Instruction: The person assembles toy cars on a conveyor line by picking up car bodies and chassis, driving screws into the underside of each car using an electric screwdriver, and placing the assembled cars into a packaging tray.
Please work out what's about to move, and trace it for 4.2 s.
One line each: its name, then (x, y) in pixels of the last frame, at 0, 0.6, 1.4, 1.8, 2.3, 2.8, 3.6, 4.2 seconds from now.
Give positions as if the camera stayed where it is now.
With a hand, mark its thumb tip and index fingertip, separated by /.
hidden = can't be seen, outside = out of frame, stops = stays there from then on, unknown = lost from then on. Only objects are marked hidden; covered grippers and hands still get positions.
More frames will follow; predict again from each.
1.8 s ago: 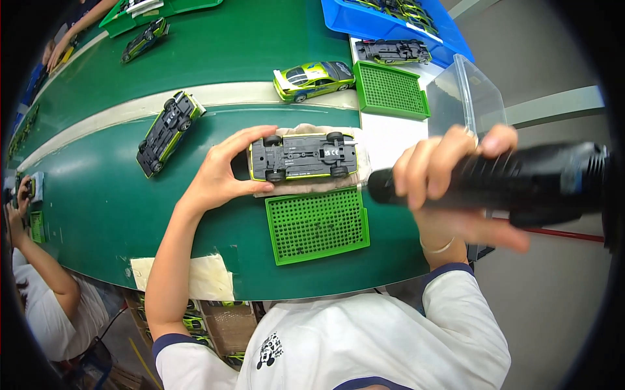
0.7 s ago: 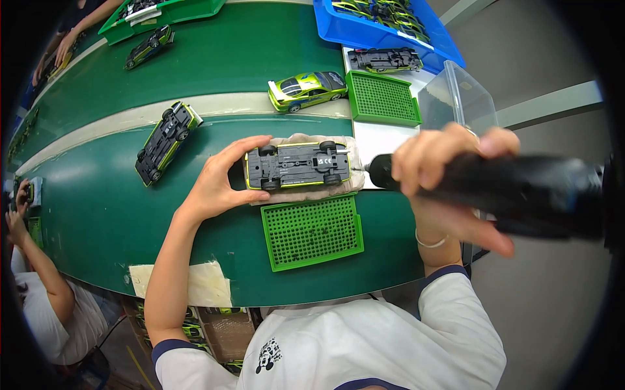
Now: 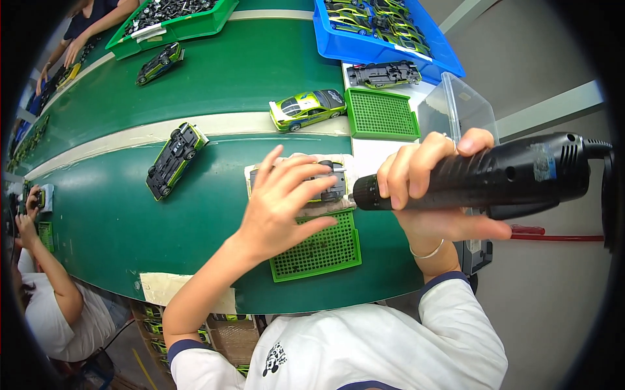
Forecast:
black electric screwdriver: (474, 177) (498, 194) (495, 162) (439, 127) (433, 124) (540, 180) (530, 150) (537, 159)
lime green toy car: (301, 183) (301, 184) (297, 182) (296, 182) (295, 185) (305, 179) (100, 229) (151, 132)
left hand: (328, 215)/(332, 188) (339, 208)/(340, 202) (319, 208)/(321, 191) (320, 206)/(322, 189) (319, 208)/(322, 191) (294, 209)/(271, 155) (110, 225)/(96, 194) (154, 148)/(134, 109)
right hand: (505, 260)/(466, 140) (507, 274)/(478, 157) (495, 247)/(443, 124) (421, 187)/(376, 118) (418, 196)/(369, 119) (580, 267)/(587, 184) (578, 185)/(562, 146) (579, 200)/(566, 152)

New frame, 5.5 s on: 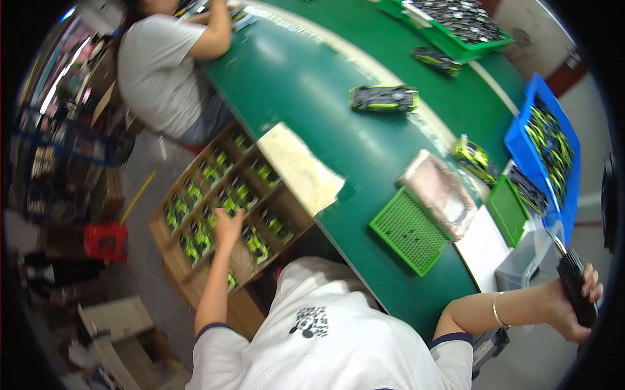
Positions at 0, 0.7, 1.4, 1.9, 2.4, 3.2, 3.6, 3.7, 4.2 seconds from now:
black electric screwdriver: (576, 286) (572, 317) (545, 287) (510, 258) (505, 259) (498, 127) (492, 123) (491, 125) (491, 157)
lime green toy car: (436, 61) (437, 69) (450, 195) (447, 193) (442, 187) stops
left hand: (242, 210)/(222, 211) (420, 76)/(427, 61) (427, 205)/(443, 195) (424, 205)/(451, 188) (411, 195)/(442, 163) (414, 196)/(440, 167) (415, 195)/(438, 168) (415, 195)/(438, 170) (417, 194)/(442, 167)

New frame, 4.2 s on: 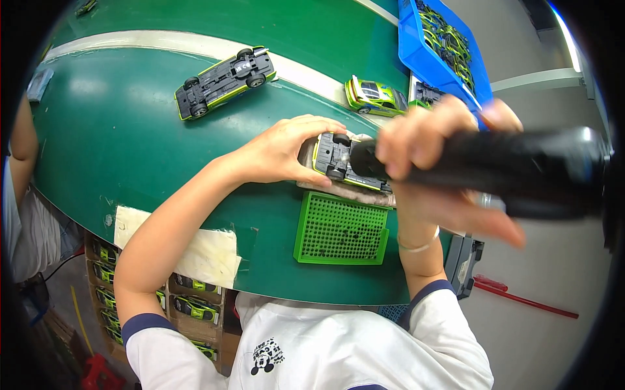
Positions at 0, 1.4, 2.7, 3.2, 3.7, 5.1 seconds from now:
black electric screwdriver: (483, 168) (519, 187) (545, 198) (546, 180) stops
lime green toy car: (356, 164) (348, 166) (51, 129) (160, 53) (196, 35) outside
left hand: (327, 185)/(343, 132) (316, 189)/(341, 136) (62, 148)/(47, 94) (197, 16)/outside (191, 52)/(197, 3) (203, 20)/outside
right hand: (514, 260)/(462, 83) (515, 236)/(491, 152) (566, 242)/(571, 194) (565, 217)/(566, 167) (566, 210)/(563, 167) (570, 202)/(562, 165)

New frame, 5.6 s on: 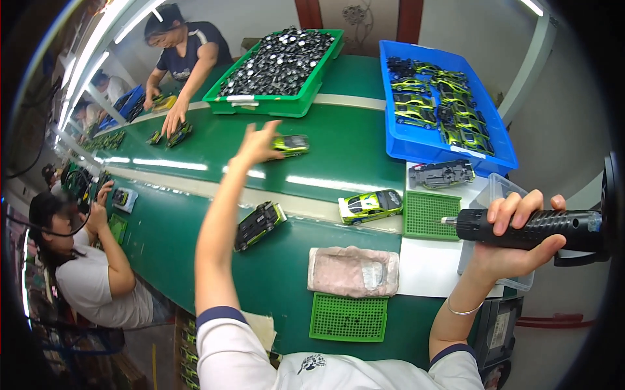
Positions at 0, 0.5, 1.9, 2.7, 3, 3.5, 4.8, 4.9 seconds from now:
black electric screwdriver: (529, 228) (510, 207) (538, 243) (433, 315) (423, 312) (421, 314) (390, 330) (387, 326)
lime green toy car: (284, 146) (183, 341) hidden hidden hidden hidden hidden hidden
lime green toy car: (260, 225) (260, 225) (330, 258) (353, 263) (350, 264) hidden (344, 265) (344, 265)
left hand: (281, 159)/(278, 122) (185, 343)/(162, 333) (322, 277)/(330, 254) (344, 280)/(358, 259) (337, 283)/(345, 234) unknown
right hand: (564, 243)/(550, 192) (565, 208)/(543, 170) (582, 303)/(582, 201) (420, 362)/(413, 290) (409, 357)/(399, 288) (409, 358)/(397, 291) outside/(384, 303) (395, 389)/(380, 298)

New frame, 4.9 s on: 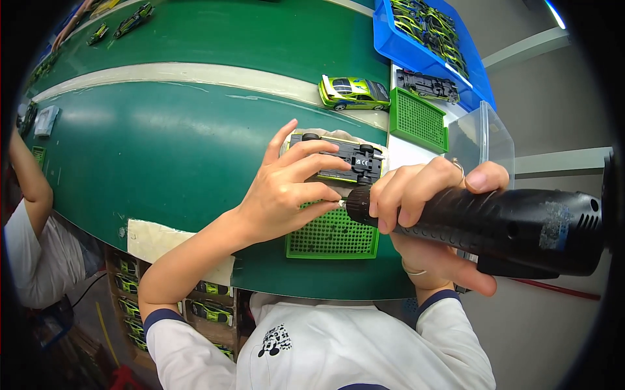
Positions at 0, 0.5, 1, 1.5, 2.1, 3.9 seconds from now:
black electric screwdriver: (478, 222) (431, 83) (386, 77) (442, 186) (393, 224) (537, 180)
left hand: (331, 205)/(323, 203) (297, 182)/(306, 133) (296, 185)/(300, 137) (301, 181)/(309, 131) stops
right hand: (483, 312)/(477, 178) (438, 176)/(356, 50) (389, 171)/(322, 61) (466, 292)/(436, 145) (383, 292)/(340, 194) (536, 267)/(549, 152)

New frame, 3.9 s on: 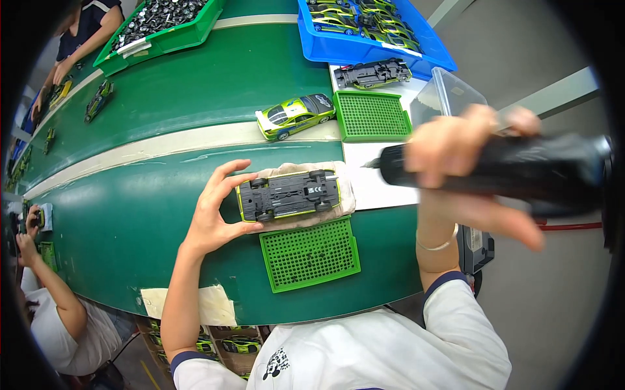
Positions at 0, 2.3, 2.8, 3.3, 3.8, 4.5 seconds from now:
black electric screwdriver: (498, 168) hidden (545, 131) (564, 170) (558, 198) (539, 180)
lime green toy car: (289, 195) (200, 327) (230, 264) hidden hidden hidden
lime green toy car: (99, 100) (99, 100) (99, 100) (99, 100) (99, 100) (120, 90)
left hand: (265, 227)/(257, 175) (198, 314)/(194, 315) (214, 252)/(211, 257) (126, 287)/(119, 287) (128, 119)/(108, 112) (125, 95)/(117, 100)

